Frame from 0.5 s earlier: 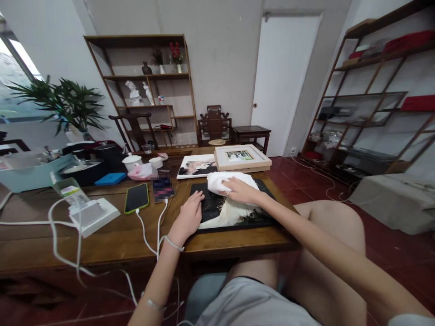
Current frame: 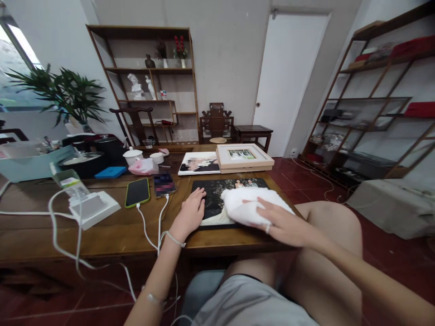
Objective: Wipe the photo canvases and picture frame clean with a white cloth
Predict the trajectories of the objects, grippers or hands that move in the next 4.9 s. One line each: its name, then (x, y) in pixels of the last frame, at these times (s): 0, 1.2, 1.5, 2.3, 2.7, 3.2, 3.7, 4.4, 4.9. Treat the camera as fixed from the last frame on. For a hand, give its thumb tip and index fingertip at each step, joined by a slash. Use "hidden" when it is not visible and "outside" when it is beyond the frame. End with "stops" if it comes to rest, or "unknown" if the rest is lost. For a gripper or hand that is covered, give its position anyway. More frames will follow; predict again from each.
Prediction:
white cloth: (253, 206) (220, 177) (215, 179) (256, 190) (255, 187) (259, 192) (253, 191) (260, 204) (247, 182)
right hand: (258, 225)/(251, 221) (208, 179)/(207, 179) (204, 183)/(203, 183) (255, 200)/(251, 197) (259, 194)/(255, 194) (259, 204)/(253, 200) (254, 202)/(250, 200) (263, 224)/(260, 224) (243, 188)/(241, 187)

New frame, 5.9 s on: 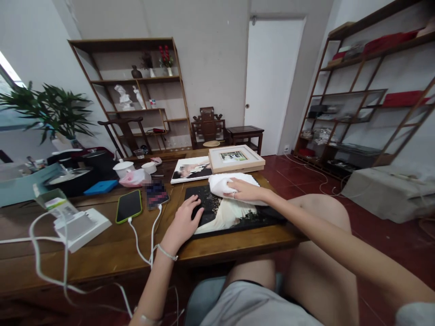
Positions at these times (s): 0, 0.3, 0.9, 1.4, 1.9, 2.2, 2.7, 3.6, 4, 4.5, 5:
white cloth: (232, 186) (237, 197) (225, 187) (236, 210) (237, 186) (220, 212) (232, 189) (249, 186) (250, 203) (244, 189) (246, 196)
left hand: (202, 209)/(203, 203) (202, 209)/(202, 203) (199, 208)/(202, 204) (200, 208)/(200, 199) (197, 203)/(200, 194) (193, 199)/(195, 189) (202, 208)/(205, 202) stops
right hand: (225, 196)/(226, 196) (232, 214)/(227, 214) (217, 197)/(217, 195) (235, 231)/(230, 229) (225, 196)/(226, 196) (217, 237)/(214, 235) (219, 190)/(220, 191) (242, 199)/(244, 199) (256, 228)/(251, 227) (248, 207)/(240, 206) (258, 216)/(251, 217)

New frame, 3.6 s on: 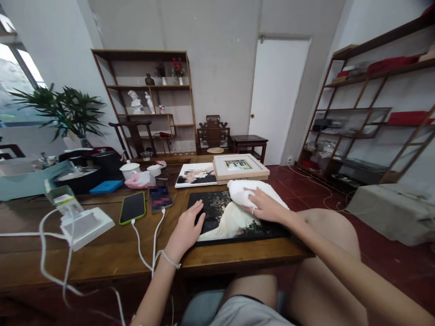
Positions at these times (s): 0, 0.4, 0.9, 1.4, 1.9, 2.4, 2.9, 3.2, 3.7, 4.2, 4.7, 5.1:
white cloth: (254, 195) (255, 212) (249, 197) (251, 205) (259, 215) (255, 204) (258, 210) (260, 221) (245, 192) (243, 207) (242, 204) (238, 206)
right hand: (246, 207)/(248, 208) (260, 239)/(255, 238) (253, 216)/(244, 215) (263, 226)/(256, 227) (273, 241)/(264, 242) (264, 222)/(256, 220) (268, 230)/(260, 231) (282, 247)/(270, 248) (247, 202)/(244, 202) (253, 224)/(248, 223) (247, 218)/(241, 219) (242, 221)/(234, 220)

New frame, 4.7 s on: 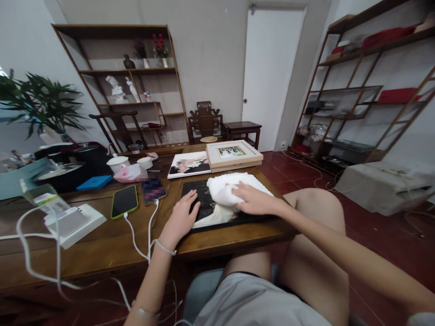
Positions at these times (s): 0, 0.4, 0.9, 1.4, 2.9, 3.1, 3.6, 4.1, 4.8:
white cloth: (236, 190) (231, 193) (237, 194) (228, 186) (221, 207) (241, 193) (249, 180) (254, 205) (249, 197)
left hand: (199, 202)/(199, 195) (199, 202)/(199, 194) (198, 202)/(200, 194) (197, 202)/(199, 194) (190, 193)/(183, 178) (199, 198)/(197, 189) (200, 202)/(201, 196) stops
right hand: (241, 203)/(234, 204) (236, 206)/(229, 206) (240, 210)/(232, 211) (229, 197)/(224, 196) (231, 227)/(220, 231) (252, 208)/(239, 207) (253, 191)/(247, 191) (272, 224)/(261, 226) (258, 215)/(249, 217)

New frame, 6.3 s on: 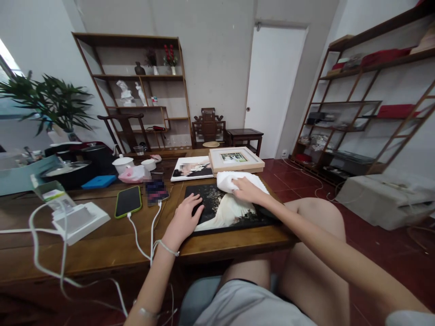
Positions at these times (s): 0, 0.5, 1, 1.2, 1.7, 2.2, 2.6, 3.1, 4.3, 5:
white cloth: (240, 184) (240, 217) (231, 185) (233, 209) (244, 187) (223, 211) (235, 190) (212, 183) (251, 203) (255, 209)
left hand: (202, 205)/(203, 201) (202, 206)/(204, 200) (200, 203)/(203, 198) (200, 204)/(203, 198) (199, 203)/(203, 197) (201, 200)/(201, 191) (205, 207)/(205, 200) stops
right hand: (235, 191)/(231, 192) (250, 242)/(237, 242) (227, 196)/(223, 197) (237, 233)/(225, 231) (240, 197)/(235, 199) (231, 232)/(223, 237) (238, 198)/(233, 201) (208, 188)/(203, 188) (263, 220)/(255, 221) (267, 231)/(256, 232)

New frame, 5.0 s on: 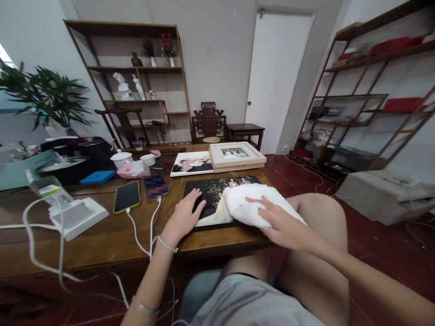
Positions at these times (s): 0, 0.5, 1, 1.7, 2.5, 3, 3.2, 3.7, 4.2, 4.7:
white cloth: (257, 205) (238, 183) (245, 207) (231, 178) (225, 181) (240, 212) (237, 195) (218, 195) (240, 187) (211, 178)
left hand: (204, 202)/(204, 194) (204, 202)/(204, 194) (203, 202)/(203, 194) (203, 202)/(204, 194) (203, 202)/(204, 195) (203, 202)/(204, 194) (203, 203)/(204, 195) (196, 193)/(193, 178) (205, 202)/(204, 195) (203, 203)/(204, 195)
right hand: (268, 227)/(257, 228) (239, 193)/(235, 193) (254, 231)/(243, 231) (228, 189)/(221, 187) (222, 187)/(218, 188) (248, 238)/(236, 238) (239, 213)/(229, 210) (215, 216)/(206, 216) (243, 197)/(239, 199) (208, 186)/(203, 185)

